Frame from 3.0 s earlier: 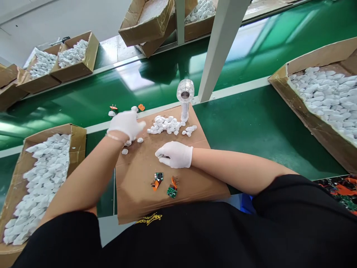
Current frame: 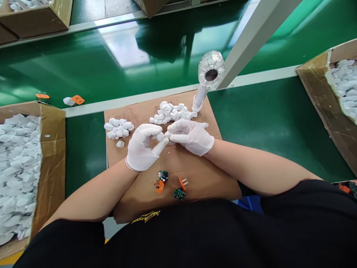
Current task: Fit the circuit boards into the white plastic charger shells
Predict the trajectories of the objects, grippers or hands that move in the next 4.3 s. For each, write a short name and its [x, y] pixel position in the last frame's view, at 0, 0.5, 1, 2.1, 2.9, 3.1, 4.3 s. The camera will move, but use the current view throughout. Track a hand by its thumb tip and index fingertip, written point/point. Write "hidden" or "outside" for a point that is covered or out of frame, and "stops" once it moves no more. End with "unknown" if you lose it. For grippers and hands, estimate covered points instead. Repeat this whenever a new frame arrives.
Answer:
circuit board with orange plug: [162, 180] [162, 180] [165, 175] [164, 142] [168, 143] [162, 136] [159, 140]
small white piece: [161, 137] [165, 140] [165, 142] [175, 141] [173, 141] [174, 145] [168, 141]
left hand: [167, 140]/[161, 132] [171, 144]/[167, 135] [175, 171]/[164, 168] [160, 147]/[171, 140] [163, 145]/[169, 141] [160, 139]/[162, 130] [163, 140]/[160, 128]
right hand: [169, 138]/[171, 130] [169, 144]/[166, 136] [166, 146]/[172, 137] [176, 133]/[174, 127] [174, 139]/[169, 131] [174, 142]/[172, 130] [171, 139]/[166, 128]

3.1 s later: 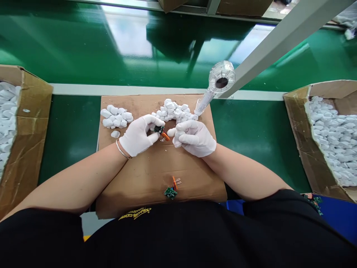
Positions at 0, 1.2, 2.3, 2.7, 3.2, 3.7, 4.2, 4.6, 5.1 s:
circuit board with orange plug: [162, 132] [160, 136] [167, 145] [168, 151] [169, 153] [165, 150] [167, 149] [167, 150] [168, 152]
small white piece: [177, 142] [170, 138] hidden hidden hidden hidden hidden hidden hidden
left hand: [160, 135]/[163, 127] [165, 136]/[165, 123] [171, 146]/[170, 136] [173, 154]/[170, 144] [173, 147]/[173, 146] [173, 158]/[175, 137] [173, 149]/[177, 134] [173, 149]/[178, 136] [173, 150]/[178, 141]
right hand: [179, 139]/[176, 128] [175, 136]/[169, 125] [171, 142]/[170, 133] [174, 150]/[167, 139] [169, 151]/[167, 136] [169, 149]/[163, 141] [171, 143]/[168, 136] [173, 146]/[172, 137] [171, 151]/[172, 140]

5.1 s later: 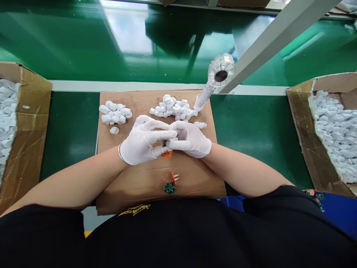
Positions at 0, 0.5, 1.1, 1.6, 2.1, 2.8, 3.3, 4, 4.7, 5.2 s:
circuit board with orange plug: [166, 148] [167, 148] [167, 148] [171, 148] [169, 144] [169, 150] [173, 150] [174, 144] stops
left hand: [171, 146]/[175, 136] [170, 145]/[167, 133] [173, 151]/[172, 143] [175, 149]/[170, 147] [172, 146]/[174, 133] [171, 154]/[177, 131] [171, 149]/[181, 133] [173, 150]/[175, 131] [174, 150]/[168, 149] [174, 151]/[167, 150]
right hand: [168, 146]/[170, 136] [168, 149]/[165, 139] [163, 157]/[168, 150] [162, 159]/[173, 151] [167, 145]/[164, 143] [171, 147]/[164, 136] [171, 146]/[167, 137] [170, 138]/[163, 140] [162, 156]/[174, 153] [162, 159]/[173, 153]

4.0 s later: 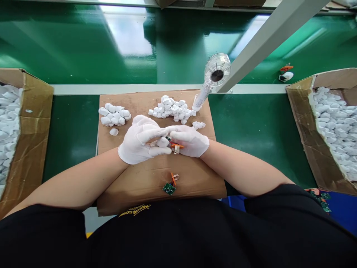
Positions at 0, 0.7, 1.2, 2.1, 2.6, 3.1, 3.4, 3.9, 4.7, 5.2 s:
circuit board with orange plug: hidden hidden hidden hidden hidden hidden hidden [144, 71] [93, 68] [93, 68]
left hand: [172, 150]/[173, 131] [173, 150]/[167, 149] [173, 151]/[166, 150] [170, 146]/[168, 130] [170, 147]/[171, 136] [170, 148]/[169, 136] [155, 123]/[149, 110] [151, 57]/[140, 69] unknown
right hand: [167, 138]/[162, 140] [161, 157]/[173, 153] [161, 159]/[171, 153] [166, 140]/[161, 141] [168, 141]/[166, 145] [165, 138]/[165, 146] [168, 131]/[156, 135] [159, 158]/[154, 150] [161, 145]/[155, 133] [162, 136]/[160, 134]

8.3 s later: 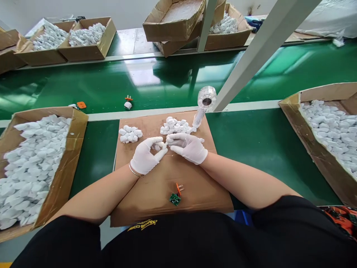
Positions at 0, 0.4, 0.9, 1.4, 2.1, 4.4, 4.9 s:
circuit board with orange plug: [176, 196] [176, 196] [179, 189] [157, 150] [166, 153] hidden hidden
small white piece: [162, 145] [168, 155] [174, 149] [174, 149] hidden hidden hidden
left hand: [165, 150]/[163, 139] [167, 153]/[170, 150] [177, 197]/[183, 194] [154, 144]/[161, 147] [166, 142]/[167, 143] unknown
right hand: [170, 150]/[169, 140] [166, 158]/[167, 150] [170, 143]/[171, 138] [173, 140]/[176, 134] [164, 163]/[168, 142] unknown

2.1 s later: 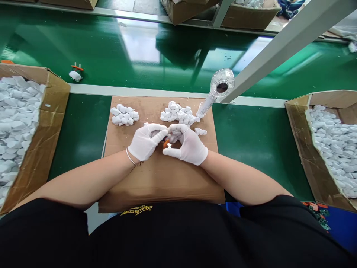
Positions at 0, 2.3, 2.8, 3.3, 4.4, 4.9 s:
circuit board with orange plug: [166, 141] hidden hidden [93, 231] [152, 159] [159, 164]

